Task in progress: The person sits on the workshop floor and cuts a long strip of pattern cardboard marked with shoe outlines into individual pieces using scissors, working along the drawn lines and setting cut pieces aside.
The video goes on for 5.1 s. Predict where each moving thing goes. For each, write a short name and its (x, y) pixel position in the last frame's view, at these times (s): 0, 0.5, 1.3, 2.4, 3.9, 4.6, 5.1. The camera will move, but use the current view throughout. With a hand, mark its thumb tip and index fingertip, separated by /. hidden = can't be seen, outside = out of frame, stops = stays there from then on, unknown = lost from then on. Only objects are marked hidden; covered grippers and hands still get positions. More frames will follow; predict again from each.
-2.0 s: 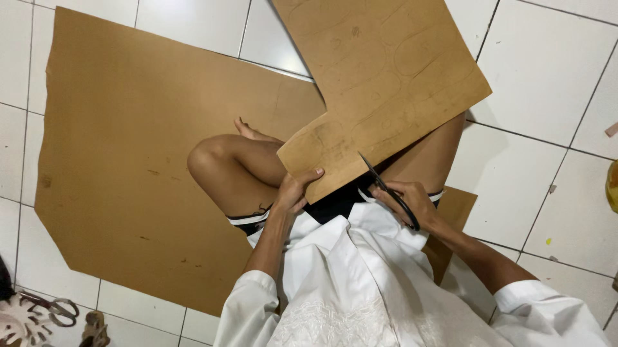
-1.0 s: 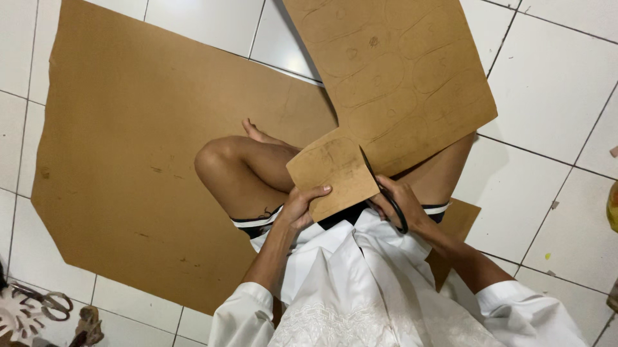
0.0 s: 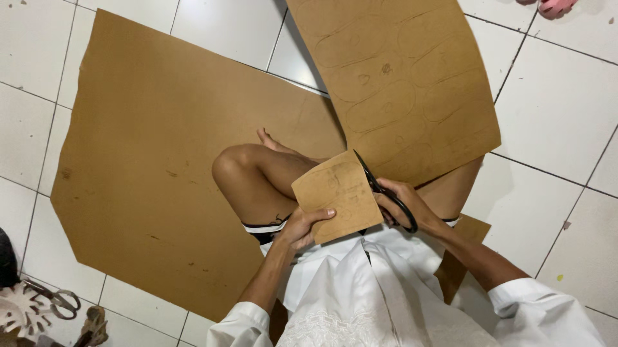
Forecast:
black scissors: (379, 187) (369, 182) (494, 174) (555, 236) (428, 216) (394, 215) (427, 247)
long cardboard strip with shoe outlines: (394, 63) (370, 58) (352, 29) (401, 87) outside (301, 66) (326, 93)
small square cardboard piece: (337, 197) (338, 209) (216, 99) stops
left hand: (330, 212)/(335, 197) (327, 225)/(332, 208) (309, 82)/(314, 87) (257, 51)/(262, 55) outside (346, 193)/(350, 181) (341, 193)/(335, 171)
right hand: (373, 194)/(373, 202) (362, 188)/(362, 198) (468, 171)/(491, 169) (530, 232)/(548, 228) (406, 220)/(415, 215) (376, 213)/(389, 210) (414, 249)/(420, 233)

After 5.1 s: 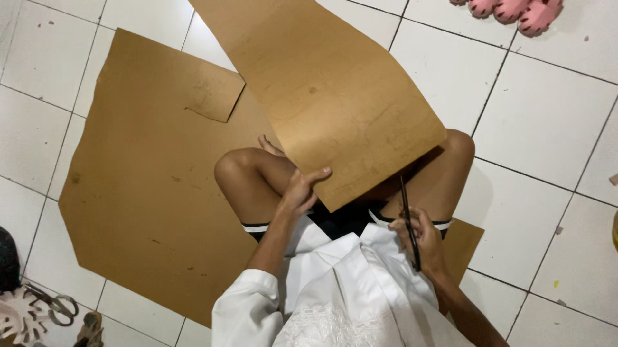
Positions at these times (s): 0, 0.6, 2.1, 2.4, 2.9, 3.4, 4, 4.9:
black scissors: (408, 222) (391, 206) (381, 208) (384, 221) (372, 207) (387, 213) (393, 217) (381, 202)
long cardboard strip with shoe outlines: (314, 77) (311, 79) (306, 92) (310, 92) (302, 89) (310, 78) (319, 73) (320, 84)
left hand: (327, 170)/(323, 152) (310, 175)/(309, 154) (301, 191)/(301, 173) (303, 190)/(304, 172) (304, 194)/(307, 181) (304, 174)/(305, 156) (310, 176)/(312, 155) (296, 170)/(291, 143)
right hand: (395, 223)/(403, 210) (383, 214)/(382, 198) (383, 220)/(372, 214) (386, 230)/(374, 227) (370, 215)/(371, 217) (375, 216)/(371, 206) (381, 214)/(372, 197) (378, 211)/(374, 198)

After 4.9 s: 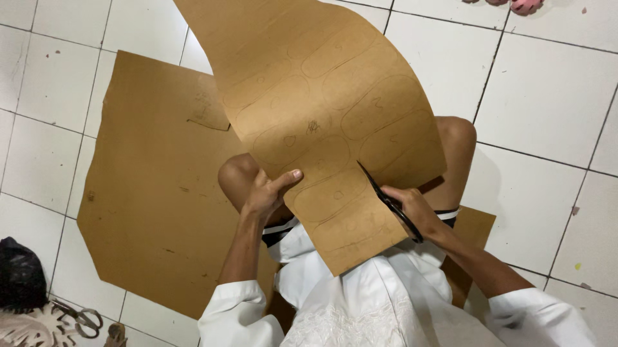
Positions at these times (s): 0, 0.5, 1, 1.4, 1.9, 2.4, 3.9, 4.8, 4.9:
black scissors: (385, 199) (386, 204) (380, 196) (379, 188) (380, 185) (373, 180) (354, 159) (347, 130) (349, 130)
long cardboard strip with shoe outlines: (314, 87) (315, 90) (313, 90) (311, 83) (312, 80) (297, 91) (286, 70) (270, 44) (269, 41)
left hand: (297, 174)/(290, 147) (303, 182)/(298, 155) (300, 184)/(297, 157) (292, 168)/(284, 145) (296, 171)/(291, 144) (275, 139)/(275, 125) (234, 121)/(236, 106) (246, 127)/(240, 103) (246, 125)/(243, 105)
right hand: (383, 208)/(378, 195) (370, 209)/(370, 197) (371, 201)/(368, 192) (374, 195)/(373, 186) (370, 190)/(370, 182) (370, 190)/(364, 184) (338, 163)/(338, 151) (339, 139)/(337, 127) (338, 138)/(341, 133)

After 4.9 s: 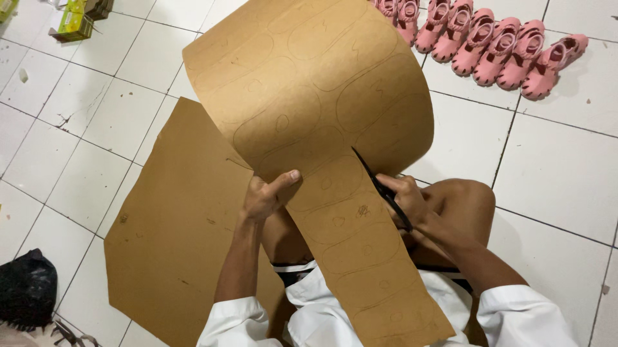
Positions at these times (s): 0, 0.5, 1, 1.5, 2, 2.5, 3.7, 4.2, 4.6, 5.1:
black scissors: (381, 188) (376, 178) (374, 169) (373, 163) (375, 163) (376, 157) (377, 162) stops
long cardboard strip with shoe outlines: (323, 111) (323, 110) (327, 106) (325, 105) (326, 104) (335, 116) (338, 122) (337, 118) (339, 125) (341, 125)
left hand: (294, 174)/(293, 158) (283, 156)/(284, 137) (286, 148)/(286, 141) (292, 152)/(288, 153) (285, 138)/(283, 130) (299, 152)/(297, 139) (306, 161)/(305, 144) (291, 150)/(288, 137) (292, 156)/(294, 143) (300, 163)/(296, 138)
right hand: (371, 194)/(374, 190) (359, 182)/(365, 181) (359, 172)/(357, 164) (358, 163)/(356, 154) (357, 171)/(357, 153) (368, 164)/(370, 162) (369, 173)/(383, 177) (368, 173)/(379, 176) (364, 175)/(382, 183) (364, 170)/(380, 178)

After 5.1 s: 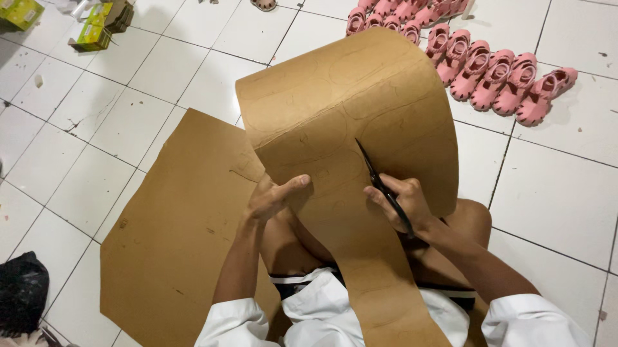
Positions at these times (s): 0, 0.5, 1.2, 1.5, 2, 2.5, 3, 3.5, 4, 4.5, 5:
black scissors: (378, 182) (381, 197) (375, 197) (378, 198) (377, 199) (379, 196) (374, 203) (372, 201) (375, 192) (380, 187) (391, 182)
long cardboard strip with shoe outlines: (346, 145) (350, 151) (344, 156) (345, 147) (343, 149) (346, 153) (340, 153) (343, 147) (345, 145) (351, 142) (358, 132)
left hand: (305, 179)/(302, 155) (300, 169)/(301, 156) (284, 153)/(286, 147) (291, 163)/(290, 149) (289, 171)/(288, 156) (298, 179)/(300, 163) (286, 165)/(284, 144) (290, 166)/(288, 156) (291, 171)/(291, 148) (289, 167)/(293, 141) (288, 139)/(292, 125)
right hand: (366, 188)/(381, 196) (377, 206)/(371, 199) (362, 201)/(371, 212) (367, 200)/(380, 208) (363, 202)/(378, 206) (367, 201)/(375, 209) (365, 207)/(373, 215) (365, 205)/(374, 219) (363, 198)/(375, 211) (367, 190)/(377, 200) (380, 190)/(392, 201)

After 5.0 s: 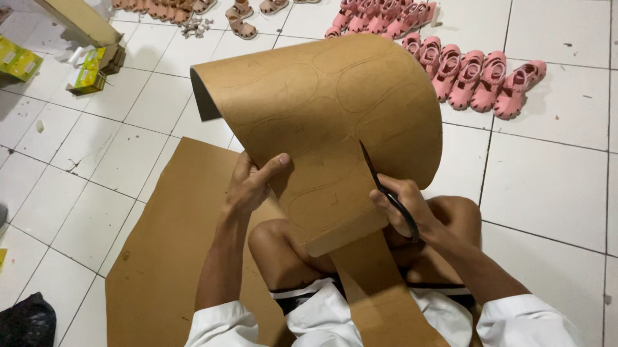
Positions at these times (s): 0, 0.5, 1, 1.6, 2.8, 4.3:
black scissors: (380, 187) (377, 188) (382, 191) (404, 193) (370, 121) (376, 120)
long cardboard strip with shoe outlines: (346, 145) (340, 146) (348, 155) (361, 156) (336, 85) (337, 74)
left hand: (283, 158)/(285, 145) (283, 165)/(285, 153) (299, 188)/(301, 184) (292, 147)/(292, 134) (282, 109)/(278, 114) (267, 93)/(262, 65)
right hand: (371, 195)/(385, 205) (363, 195)/(378, 202) (371, 194)/(378, 207) (395, 203)/(400, 205) (357, 122)/(373, 141) (364, 126)/(376, 138)

